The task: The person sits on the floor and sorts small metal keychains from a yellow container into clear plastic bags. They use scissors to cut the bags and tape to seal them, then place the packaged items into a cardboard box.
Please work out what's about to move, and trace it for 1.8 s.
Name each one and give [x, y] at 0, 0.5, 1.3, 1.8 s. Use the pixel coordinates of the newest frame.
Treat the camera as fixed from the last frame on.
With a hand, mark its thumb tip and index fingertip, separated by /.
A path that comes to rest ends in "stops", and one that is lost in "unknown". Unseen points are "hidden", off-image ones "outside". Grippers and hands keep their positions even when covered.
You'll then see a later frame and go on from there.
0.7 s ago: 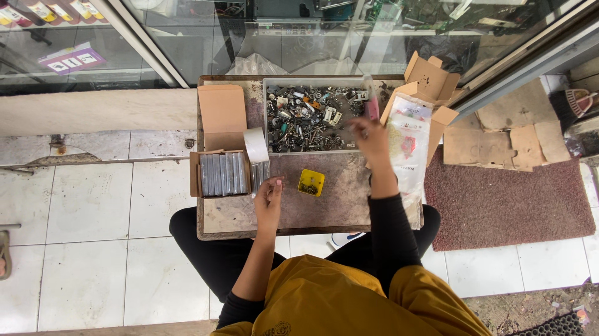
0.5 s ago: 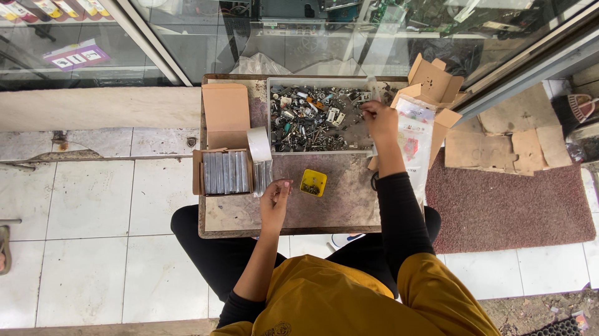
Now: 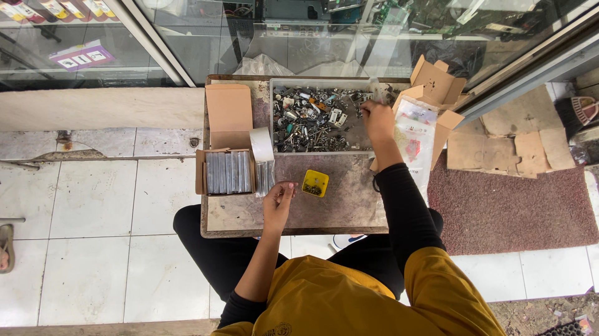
small metal keychain piece: [360, 112] [360, 115] [324, 175] [321, 174]
left hand: [290, 185]/[296, 186] [293, 187]/[299, 188] [318, 181]/[318, 174] [312, 179]/[314, 173]
right hand: [363, 112]/[361, 109] [361, 113]/[362, 108] [330, 171]/[329, 165] [330, 172]/[329, 166]

